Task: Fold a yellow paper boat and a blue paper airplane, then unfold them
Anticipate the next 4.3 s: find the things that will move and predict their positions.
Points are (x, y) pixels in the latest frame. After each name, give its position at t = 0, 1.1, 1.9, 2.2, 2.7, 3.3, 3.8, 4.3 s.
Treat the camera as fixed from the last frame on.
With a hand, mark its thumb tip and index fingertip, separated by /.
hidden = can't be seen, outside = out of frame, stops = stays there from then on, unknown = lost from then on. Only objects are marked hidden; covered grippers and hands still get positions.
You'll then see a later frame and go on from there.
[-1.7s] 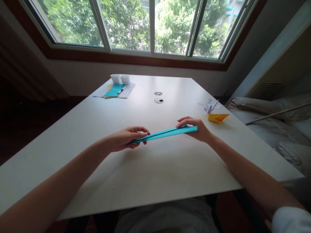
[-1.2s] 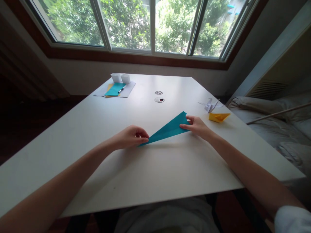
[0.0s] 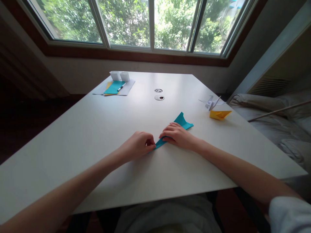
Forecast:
blue paper airplane: (174, 130) (175, 131) (176, 131) (175, 136) stops
left hand: (153, 146)/(152, 149) (152, 148)/(152, 151) (151, 148)/(156, 149) (150, 150)/(155, 151) (146, 152)/(157, 152) (143, 150)/(154, 155) (146, 147)/(150, 149) (149, 147)/(148, 152)
right hand: (162, 139)/(160, 139) (165, 139)/(162, 139) (167, 138)/(163, 139) (172, 137)/(169, 138) (174, 137)/(170, 138) stops

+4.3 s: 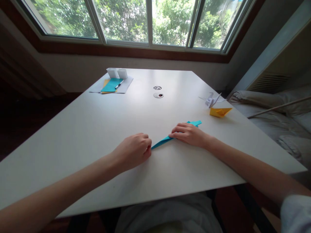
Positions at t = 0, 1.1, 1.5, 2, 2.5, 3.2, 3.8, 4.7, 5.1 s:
left hand: (148, 147)/(147, 152) (147, 148)/(153, 149) (148, 151)/(150, 153) (154, 146)/(159, 146) (155, 147)/(156, 149) (157, 154)/(164, 151) (168, 161)/(173, 156) (168, 162)/(175, 151) (168, 162)/(177, 153)
right hand: (175, 136)/(170, 137) (175, 137)/(170, 137) (176, 137)/(170, 137) (176, 138)/(170, 137) (183, 137)/(174, 137) (192, 129)/(186, 129) (183, 126)/(174, 126) (173, 120)/(168, 114) (172, 118)/(166, 114)

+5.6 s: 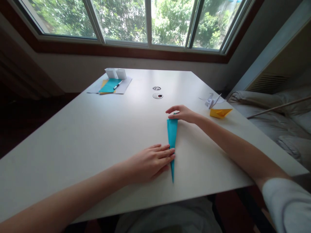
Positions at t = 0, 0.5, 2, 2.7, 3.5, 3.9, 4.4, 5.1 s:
left hand: (168, 167)/(177, 159) (167, 166)/(176, 158) (168, 166)/(178, 158) (167, 168)/(178, 159) (166, 168)/(177, 160) (166, 168)/(176, 159) (161, 176)/(175, 169) (163, 193)/(167, 179)
right hand: (169, 117)/(166, 113) (170, 122)/(165, 112) (171, 123)/(166, 121) (177, 156)/(163, 140) (171, 133)/(162, 120) (174, 149)/(161, 137) (171, 135)/(162, 123) (173, 133)/(166, 121)

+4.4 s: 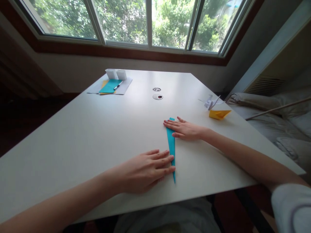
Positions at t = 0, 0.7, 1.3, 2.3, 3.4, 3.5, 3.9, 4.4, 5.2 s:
blue paper airplane: (172, 142) (172, 140) (170, 133) (169, 135) (165, 137) (166, 136) (166, 136) (170, 137) (170, 117)
left hand: (163, 176)/(177, 169) (166, 194)/(169, 179) (143, 140)/(150, 139) (144, 137)/(146, 140) (131, 139)/(137, 141) (129, 138)/(135, 139) (140, 136)/(145, 136) (145, 138)/(149, 140) (144, 130)/(148, 129)
right hand: (172, 136)/(163, 124) (174, 134)/(167, 123) (185, 132)/(177, 126) (177, 136)/(176, 135) (174, 136)/(172, 136) (174, 136)/(173, 136) (175, 135)/(173, 135) (180, 136)/(182, 136) (179, 118)/(178, 118)

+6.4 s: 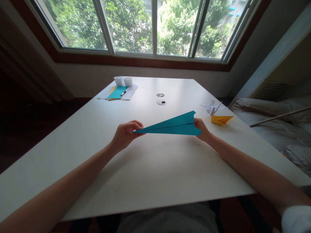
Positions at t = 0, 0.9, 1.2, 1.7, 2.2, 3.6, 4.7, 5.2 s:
blue paper airplane: (174, 126) (184, 119) (189, 110) (171, 128) (157, 129) (196, 127) (227, 135) (232, 136)
left hand: (146, 134)/(141, 132) (156, 136)/(153, 137) (154, 136)/(153, 133) (149, 131)/(148, 127) (145, 134)/(149, 131) (143, 134)/(145, 135) (142, 135)/(145, 137) (142, 133)/(144, 135)
right hand: (184, 128)/(188, 126) (177, 124)/(179, 123) (184, 117)/(185, 114) (183, 129)/(179, 129) (182, 130)/(180, 129) (209, 128)/(207, 129) (240, 134)/(234, 133) (225, 121)/(221, 120)

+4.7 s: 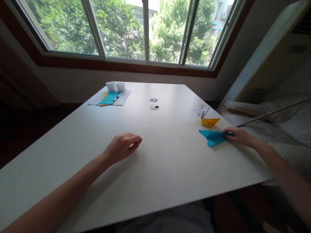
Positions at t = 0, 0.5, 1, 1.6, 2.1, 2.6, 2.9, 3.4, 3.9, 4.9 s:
left hand: (139, 142)/(141, 143) (139, 139)/(140, 141) (152, 122)/(143, 117) (153, 135)/(145, 126) (154, 135)/(145, 126) unknown
right hand: (225, 136)/(221, 135) (212, 125)/(209, 124) (164, 124)/(165, 115) unknown

